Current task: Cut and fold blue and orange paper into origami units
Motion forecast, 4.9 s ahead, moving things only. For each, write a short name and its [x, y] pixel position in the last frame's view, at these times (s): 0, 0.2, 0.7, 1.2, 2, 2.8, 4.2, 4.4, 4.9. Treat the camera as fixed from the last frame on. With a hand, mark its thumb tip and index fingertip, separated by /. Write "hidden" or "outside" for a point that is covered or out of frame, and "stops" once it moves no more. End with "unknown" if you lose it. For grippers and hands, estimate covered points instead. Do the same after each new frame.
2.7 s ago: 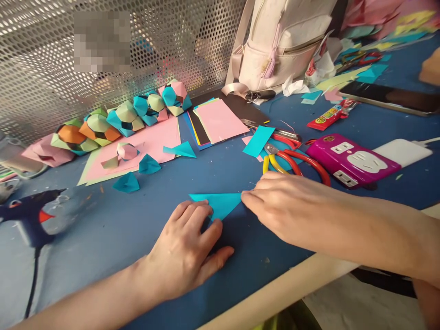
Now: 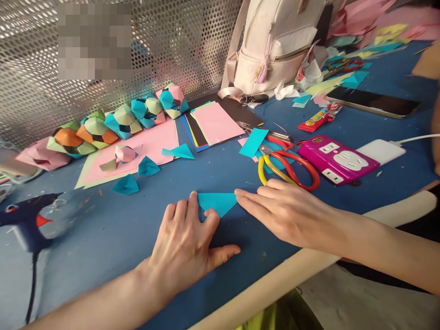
blue square origami paper: [217, 203] [217, 204] [219, 197] [204, 177] [217, 191] [221, 201] [226, 206] [225, 203] [223, 202]
left hand: [239, 248]/[208, 220] [239, 249]/[204, 222] [211, 213]/[206, 188] [192, 186]/[195, 190] [195, 189]/[195, 190] [192, 199]/[206, 198] [212, 212]/[221, 207] [206, 212]/[213, 205] [210, 210]/[213, 192]
right hand: [258, 208]/[236, 196] [260, 206]/[238, 196] [260, 192]/[237, 184] [232, 180]/[235, 172] [233, 186]/[236, 189] [241, 184]/[234, 189] [235, 192]/[231, 197] [245, 186]/[246, 195] [240, 186]/[236, 187]

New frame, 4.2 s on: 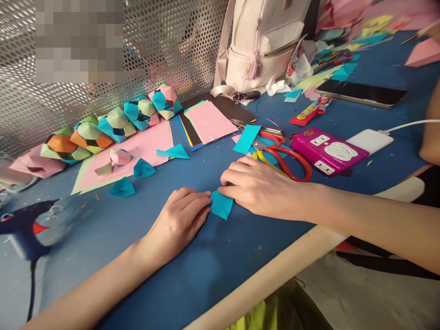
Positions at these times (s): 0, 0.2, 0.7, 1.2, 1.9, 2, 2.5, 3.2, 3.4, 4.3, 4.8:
blue square origami paper: [221, 204] [220, 201] [217, 200] [204, 186] [194, 190] [195, 189] [194, 189] [190, 189] [189, 189] [202, 201] [203, 205]
left hand: [207, 210]/[216, 205] [202, 210]/[208, 204] [205, 208]/[207, 190] [189, 188]/[183, 194] [187, 186]/[186, 190] [189, 187]/[189, 192] [186, 184]/[188, 192] [182, 184]/[180, 189] [178, 182]/[179, 184] [191, 191]/[199, 189] [192, 191]/[198, 197]
right hand: [230, 190]/[226, 195] [239, 183]/[241, 192] [234, 184]/[230, 185] [226, 185]/[209, 159] [198, 181]/[203, 181] [198, 180]/[203, 181] [200, 178]/[206, 176] [200, 179]/[205, 175] [199, 180]/[206, 176] [199, 181]/[206, 183] [194, 188]/[200, 194]

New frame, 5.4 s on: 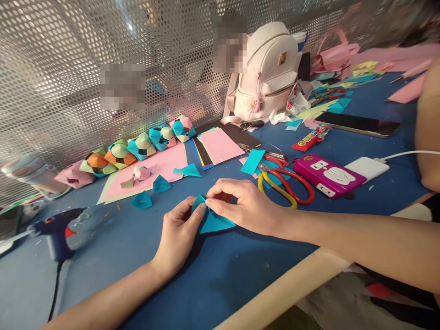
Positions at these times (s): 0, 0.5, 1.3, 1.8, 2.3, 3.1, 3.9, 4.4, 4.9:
left hand: [206, 206]/[209, 206] [208, 204]/[212, 206] [206, 207]/[204, 213] [209, 211]/[205, 219] [209, 207]/[207, 211] [207, 208]/[210, 205] [209, 211]/[210, 207] [212, 211]/[210, 211] [212, 211]/[211, 213]
right hand: [207, 203]/[210, 206] [211, 201]/[213, 207] [216, 198]/[215, 206] [212, 206]/[212, 209] [213, 203]/[217, 209] [220, 203]/[210, 212] [225, 210]/[218, 218] [225, 214]/[219, 222] [216, 210]/[215, 219]

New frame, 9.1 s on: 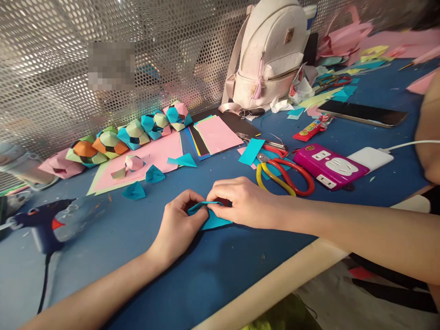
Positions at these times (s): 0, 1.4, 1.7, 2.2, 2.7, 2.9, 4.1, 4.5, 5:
blue square origami paper: [213, 216] [213, 215] [215, 221] [215, 222] [215, 217] [214, 220] [208, 205] [208, 206] [209, 213]
left hand: [207, 207]/[207, 208] [207, 203]/[212, 203] [211, 207]/[210, 210] [210, 210]/[211, 211] [210, 206]/[211, 206] [207, 205]/[209, 209] [202, 200]/[194, 203] [199, 199]/[191, 205] [200, 199]/[194, 206]
right hand: [211, 203]/[214, 211] [215, 199]/[213, 204] [215, 200]/[214, 210] [214, 203]/[214, 210] [214, 201]/[214, 209] [213, 200]/[212, 207] [211, 195]/[220, 198] [209, 193]/[208, 197] [209, 195]/[207, 203]

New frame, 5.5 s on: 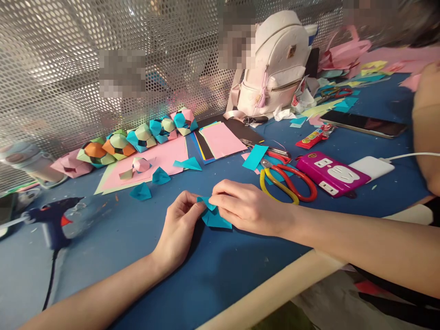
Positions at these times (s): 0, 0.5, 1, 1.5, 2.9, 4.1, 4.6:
left hand: [205, 202]/[200, 208] [207, 202]/[200, 211] [205, 201]/[198, 210] [206, 200]/[201, 210] [211, 200]/[206, 209] [212, 201]/[206, 209] [213, 202]/[209, 200]
right hand: [219, 202]/[212, 209] [214, 199]/[219, 198] [222, 201]/[214, 209] [212, 178]/[217, 191] [210, 198]/[216, 202] [216, 196]/[220, 206] [217, 197]/[221, 207]

